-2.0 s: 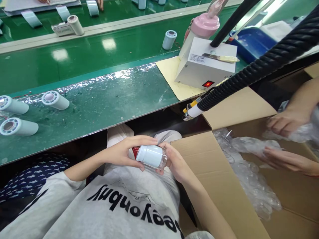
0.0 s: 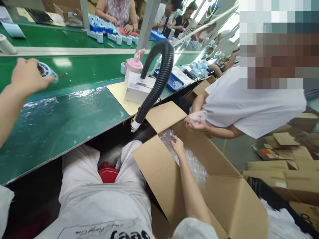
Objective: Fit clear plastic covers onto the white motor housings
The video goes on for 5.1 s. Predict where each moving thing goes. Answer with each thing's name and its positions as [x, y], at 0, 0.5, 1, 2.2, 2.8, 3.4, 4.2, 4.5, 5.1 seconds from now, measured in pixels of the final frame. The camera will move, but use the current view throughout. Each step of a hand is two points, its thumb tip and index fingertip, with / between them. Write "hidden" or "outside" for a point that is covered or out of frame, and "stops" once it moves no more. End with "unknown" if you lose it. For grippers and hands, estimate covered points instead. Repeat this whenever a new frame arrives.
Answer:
white motor housing: hidden outside [16, 166] [96, 168] [101, 165] [103, 167] [103, 171] stops
clear plastic cover: hidden hidden hidden [115, 153] [114, 162] [117, 164] [114, 169] stops

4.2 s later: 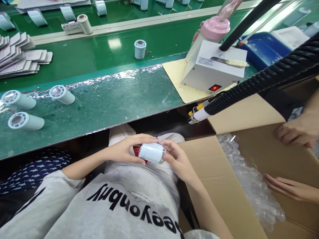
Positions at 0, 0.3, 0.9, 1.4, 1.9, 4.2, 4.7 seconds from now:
white motor housing: [152, 153] [151, 154] [152, 152] [154, 152] [157, 158] [138, 48] [138, 48]
white motor housing: [62, 94] [62, 94] [62, 94] [62, 94] [62, 94] [90, 94] [133, 130]
clear plastic cover: [162, 155] [161, 157] [162, 154] [163, 154] [167, 160] [137, 53] [137, 53]
left hand: [147, 167]/[161, 142] [147, 168]/[161, 143] [148, 164]/[159, 143] [147, 168]/[159, 139] [142, 175]/[160, 144] [92, 93]/[89, 93] [135, 117]/[141, 130]
right hand: [163, 153]/[159, 145] [163, 147]/[158, 148] [163, 141]/[154, 150] [155, 168]/[159, 144] [159, 169]/[164, 158] unknown

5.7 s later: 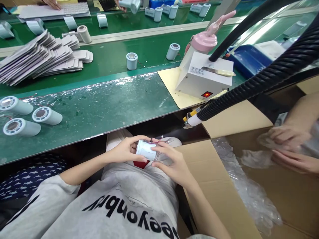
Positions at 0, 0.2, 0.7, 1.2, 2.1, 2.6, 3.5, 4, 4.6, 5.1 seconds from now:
white motor housing: [147, 150] [148, 152] [148, 155] [147, 157] [149, 159] [150, 157] [119, 46] [121, 57] stops
white motor housing: [47, 116] [47, 116] [47, 116] [47, 116] [47, 116] [47, 116] [47, 116] [47, 116] [107, 134] [134, 146]
clear plastic cover: [160, 155] [163, 156] [163, 157] [159, 159] [159, 162] [159, 159] [121, 51] [122, 62] stops
left hand: [148, 163]/[153, 141] [148, 167]/[154, 142] [144, 171]/[157, 145] [143, 172]/[157, 145] [144, 172]/[157, 150] [146, 173]/[156, 143] [133, 55]/[113, 45] [82, 86]/[72, 82] [107, 121]/[115, 127] [142, 136]/[144, 142]
right hand: [152, 161]/[151, 150] [153, 165]/[153, 151] [155, 164]/[154, 149] [160, 153]/[155, 150] [161, 145]/[148, 159] [154, 169]/[153, 149] unknown

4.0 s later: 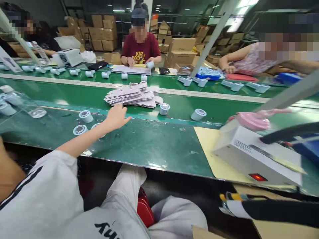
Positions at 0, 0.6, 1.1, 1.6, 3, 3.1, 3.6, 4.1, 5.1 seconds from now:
white motor housing: [99, 130] [134, 165] [154, 194] [164, 201] [169, 218] [168, 219] [168, 223] [168, 215] hidden
clear plastic cover: hidden [187, 219] [179, 215] [180, 216] [181, 229] [180, 230] [178, 234] [179, 227] hidden
left hand: [131, 117]/[126, 112] [138, 153]/[140, 160] [165, 186]/[164, 194] [165, 221]/[172, 198] [157, 235]/[181, 210] [157, 236]/[181, 211] [156, 238]/[181, 215] [163, 229]/[174, 201] unknown

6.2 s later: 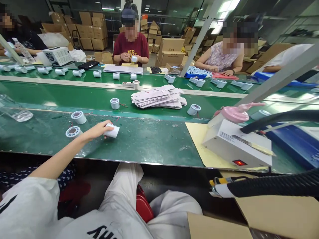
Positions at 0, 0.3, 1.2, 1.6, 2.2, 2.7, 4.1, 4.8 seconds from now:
white motor housing: [112, 131] [133, 163] [162, 202] [166, 202] [167, 207] [166, 208] [167, 210] [142, 134]
clear plastic cover: hidden hidden [177, 210] [181, 215] [183, 217] [177, 217] [176, 217] [144, 136]
left hand: [116, 128]/[113, 130] [138, 150]/[137, 160] [157, 219]/[170, 196] [160, 216]/[171, 189] [156, 225]/[176, 198] [154, 222]/[175, 199] [155, 222]/[173, 196] unknown

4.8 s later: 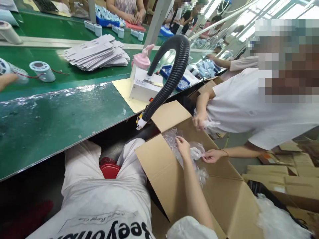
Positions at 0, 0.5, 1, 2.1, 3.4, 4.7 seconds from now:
white motor housing: [39, 115] outside stops
white motor housing: outside outside [27, 136] [103, 162] [102, 164] [105, 162]
clear plastic cover: [48, 117] outside stops
clear plastic cover: hidden hidden [147, 144] [118, 158] [117, 161] [118, 161]

